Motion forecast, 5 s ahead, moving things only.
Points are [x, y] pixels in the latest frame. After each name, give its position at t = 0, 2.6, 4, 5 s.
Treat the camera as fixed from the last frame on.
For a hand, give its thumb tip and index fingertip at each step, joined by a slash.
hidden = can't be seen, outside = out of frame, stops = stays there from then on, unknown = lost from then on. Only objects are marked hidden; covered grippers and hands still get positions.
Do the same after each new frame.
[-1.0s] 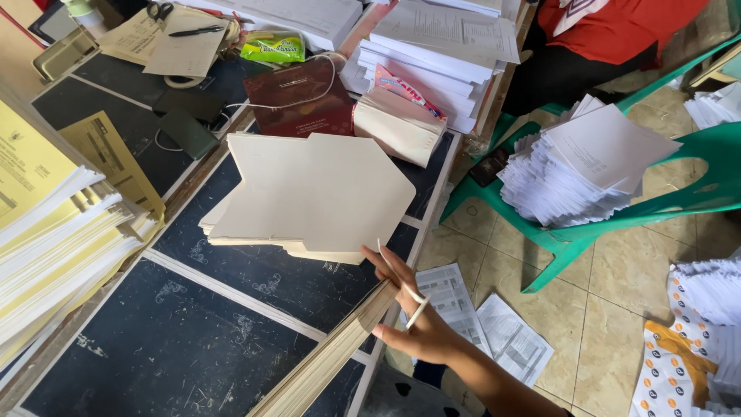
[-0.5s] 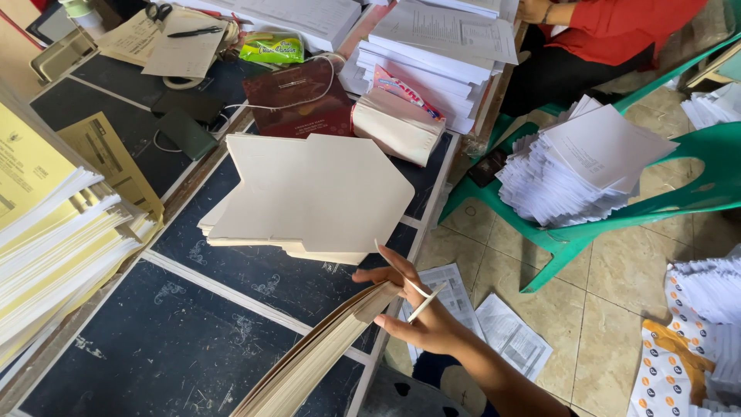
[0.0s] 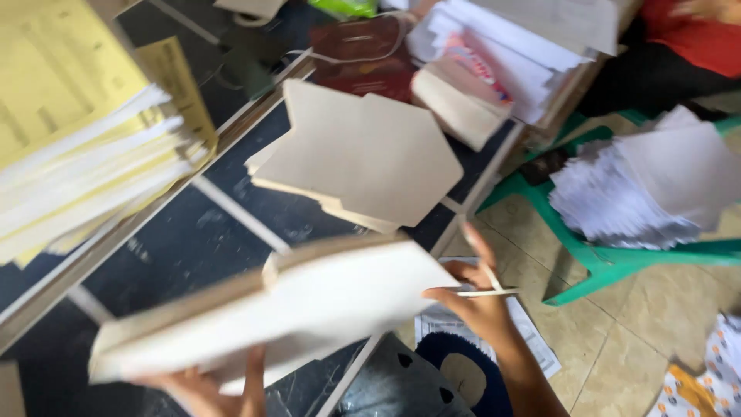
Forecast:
stack of cream die-cut envelope sheets: [278, 313] [367, 187] [340, 161] [340, 161]
stack of floral printed envelope sheets: hidden outside outside [230, 416]
thin white tape roll: [484, 292] [273, 285] [218, 312] [417, 319]
left hand: [256, 339]/[128, 360] outside outside outside
right hand: [427, 294]/[466, 224] [206, 258]/[205, 229] [166, 311]/[166, 290] [389, 311]/[377, 291]

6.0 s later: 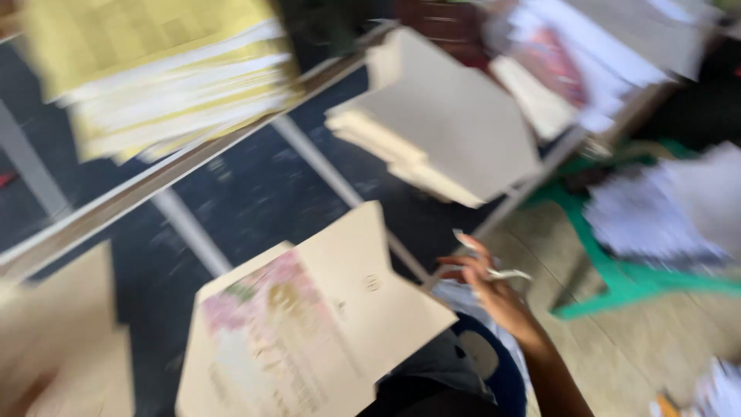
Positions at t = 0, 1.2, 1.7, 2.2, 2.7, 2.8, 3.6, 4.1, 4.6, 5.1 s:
stack of floral printed envelope sheets: [307, 324] [307, 324] [307, 324] [321, 323] [326, 313] [322, 315] [355, 385] [361, 382] [301, 315] [281, 281]
loose floral printed envelope sheet: hidden [42, 298] [302, 289] hidden hidden hidden hidden hidden hidden hidden
thin white tape roll: [504, 276] [508, 280] [534, 296] [488, 295] [483, 288] [479, 296] [466, 309] [459, 310] [439, 294] [414, 274]
right hand: [470, 268]/[461, 237] [481, 254]/[481, 218] [493, 271]/[505, 229] [455, 278]/[450, 263] [444, 293]/[445, 252] [441, 288]/[444, 257] [421, 312]/[412, 297] [424, 337]/[425, 294] [389, 306]/[383, 249] [360, 294]/[343, 243]

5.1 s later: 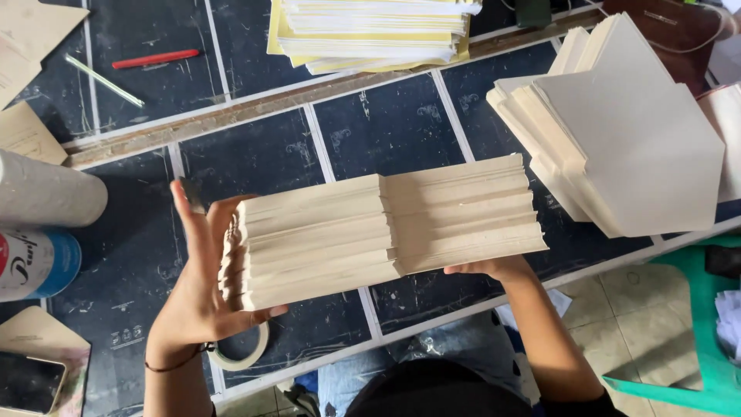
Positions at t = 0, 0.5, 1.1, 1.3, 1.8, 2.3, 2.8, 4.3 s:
stack of floral printed envelope sheets: [388, 232] [383, 206] [377, 207] [385, 211] [369, 210] [309, 181] [366, 260] [369, 251]
thin white tape roll: [532, 269] [519, 230] [560, 224] [536, 236] [535, 161] [496, 161] [518, 325] [529, 256]
left hand: [284, 302]/[173, 182] [308, 300]/[198, 175] [319, 299]/[205, 191] [326, 306]/[223, 189] [301, 285]/[206, 181] [253, 215]/[188, 127] [348, 379]/[347, 381] [231, 360]/[175, 364]
right hand: [454, 271]/[447, 215] [534, 253]/[552, 134] [453, 290]/[477, 145] [447, 300]/[453, 161] [479, 233]/[424, 129] [444, 164]/[397, 126] [454, 297]/[458, 302] [472, 250]/[456, 228]

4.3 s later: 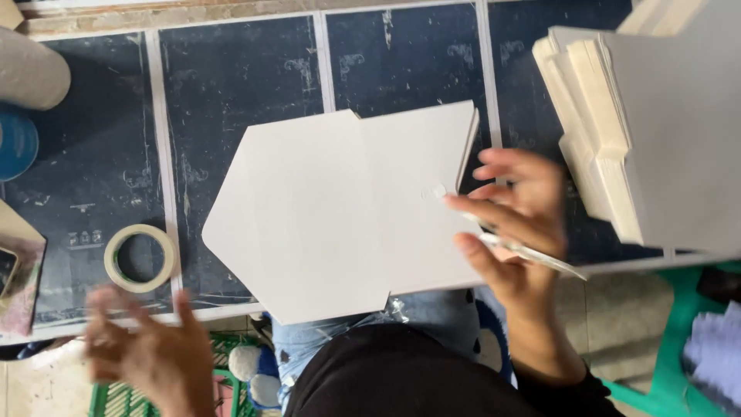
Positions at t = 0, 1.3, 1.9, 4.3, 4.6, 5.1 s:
stack of floral printed envelope sheets: [347, 208] [364, 197] [358, 207] [343, 219] stops
thin white tape roll: [535, 256] [565, 289] [491, 288] hidden [508, 363] [469, 335]
single white die-cut envelope sheet: [347, 208] [363, 198] [358, 207] [341, 215] stops
left hand: [185, 289]/[121, 283] [292, 233]/[208, 181] [173, 219]/[210, 170] [323, 275]/[255, 206] [361, 288]/[338, 235] [370, 292]/[361, 236]
right hand: [468, 233]/[456, 202] [518, 243]/[512, 243] [514, 269]/[496, 252] unknown

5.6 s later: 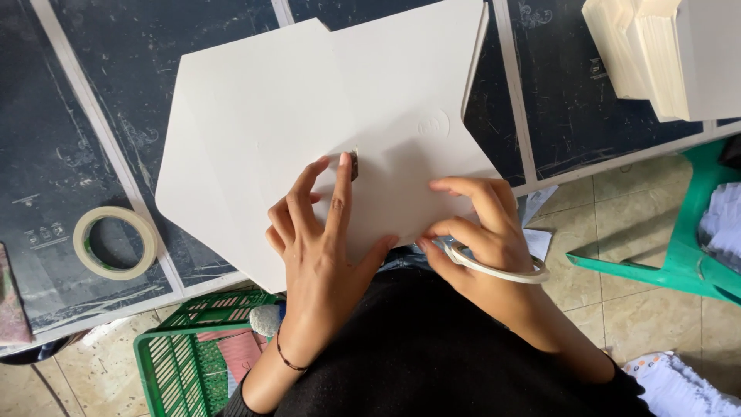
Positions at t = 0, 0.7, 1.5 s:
thin white tape roll: [496, 263] [608, 226] [565, 222]
single white die-cut envelope sheet: [324, 151] [324, 151] [283, 126]
left hand: [391, 240]/[348, 160] [394, 238]/[349, 159] [381, 213]/[420, 180]
right hand: [421, 240]/[437, 223] [522, 196]/[544, 198] [502, 184]/[501, 188]

